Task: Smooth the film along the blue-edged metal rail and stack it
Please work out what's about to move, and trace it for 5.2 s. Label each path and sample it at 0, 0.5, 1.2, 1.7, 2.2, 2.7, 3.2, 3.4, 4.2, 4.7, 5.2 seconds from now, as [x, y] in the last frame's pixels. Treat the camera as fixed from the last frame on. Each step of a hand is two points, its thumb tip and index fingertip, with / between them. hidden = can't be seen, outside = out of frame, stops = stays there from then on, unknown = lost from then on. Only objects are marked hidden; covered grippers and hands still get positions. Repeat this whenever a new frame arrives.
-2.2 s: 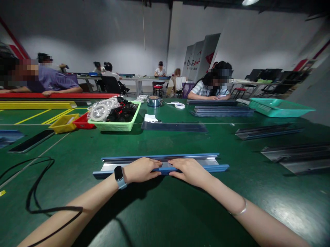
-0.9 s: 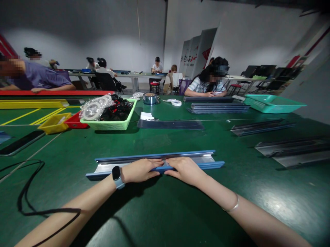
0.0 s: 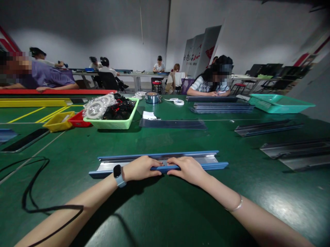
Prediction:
right hand: [169, 174]/[168, 163] [169, 173]/[167, 161] [170, 173]/[168, 159] [169, 172]/[170, 162] [168, 172]/[173, 162] [168, 173]/[175, 164] [167, 173]/[176, 167] [167, 173]/[177, 167] [168, 172]/[176, 167] [167, 173]/[177, 167] [168, 174]/[170, 165]

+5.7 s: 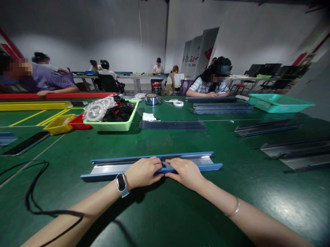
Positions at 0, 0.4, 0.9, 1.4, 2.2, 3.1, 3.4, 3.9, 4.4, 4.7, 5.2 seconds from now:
left hand: [163, 175]/[162, 171] [163, 174]/[164, 171] [164, 174]/[165, 170] [164, 175]/[165, 170] [164, 174]/[168, 167] [164, 173]/[167, 168] [164, 174]/[166, 167] [164, 174]/[166, 168] [164, 173]/[165, 169] [162, 174]/[162, 169] [165, 176]/[168, 171]
right hand: [167, 175]/[166, 163] [167, 175]/[165, 163] [166, 175]/[164, 164] [166, 175]/[164, 165] [168, 173]/[165, 163] [168, 171]/[165, 163] [168, 171]/[165, 162] [168, 171]/[165, 163] [167, 172]/[168, 165] [168, 173]/[169, 166] [168, 176]/[171, 169]

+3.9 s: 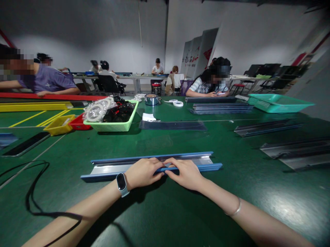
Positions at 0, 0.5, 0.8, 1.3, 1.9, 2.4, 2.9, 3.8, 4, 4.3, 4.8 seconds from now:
right hand: [168, 171]/[165, 163] [167, 172]/[167, 165] [168, 173]/[168, 166] [168, 176]/[171, 169] [167, 176]/[171, 169] [168, 176]/[173, 168] [167, 175]/[174, 170] [169, 176]/[170, 167] stops

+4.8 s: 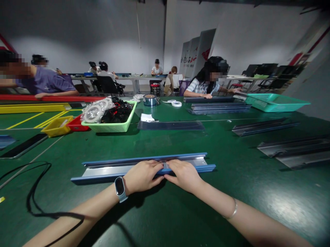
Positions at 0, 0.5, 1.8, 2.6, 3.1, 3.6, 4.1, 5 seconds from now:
blue-edged metal rail: [146, 167] [146, 168] [146, 167] [145, 167] [140, 166] stops
left hand: [163, 178]/[166, 170] [162, 176]/[166, 168] [162, 175]/[164, 169] [160, 174]/[161, 172] [163, 174]/[158, 173] [162, 174]/[158, 172] [163, 174]/[161, 170] [163, 174]/[164, 166]
right hand: [166, 176]/[167, 167] [167, 176]/[166, 167] [167, 175]/[166, 166] [166, 176]/[172, 171] [166, 174]/[172, 170] [165, 174]/[172, 170] [165, 174]/[168, 165] [166, 174]/[165, 164]

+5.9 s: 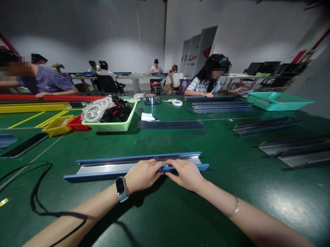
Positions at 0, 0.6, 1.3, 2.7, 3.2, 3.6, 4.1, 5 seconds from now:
left hand: [162, 173]/[163, 169] [162, 173]/[163, 169] [161, 173]/[163, 169] [165, 172]/[165, 169] [173, 170]/[172, 169] [174, 170]/[172, 168] [173, 169]/[170, 169] [174, 170]/[171, 164]

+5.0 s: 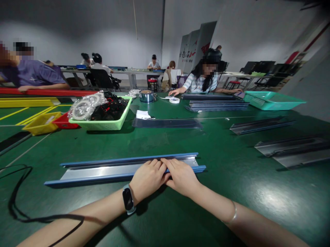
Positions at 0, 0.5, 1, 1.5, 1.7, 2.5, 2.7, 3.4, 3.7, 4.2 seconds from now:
blue-edged metal rail: [133, 169] [133, 169] [128, 168] [128, 169] [129, 169] [124, 169] stops
left hand: [168, 174]/[166, 167] [167, 174]/[164, 172] [166, 173]/[161, 170] [168, 174]/[162, 171] [168, 172]/[162, 172] [166, 174]/[161, 172] [165, 174]/[161, 172] [165, 172]/[162, 169] stops
right hand: [167, 176]/[162, 160] [168, 175]/[165, 168] [169, 173]/[166, 166] [168, 174]/[166, 167] [169, 174]/[168, 168] [167, 175]/[167, 168] [167, 175]/[167, 168] [168, 173]/[168, 166] stops

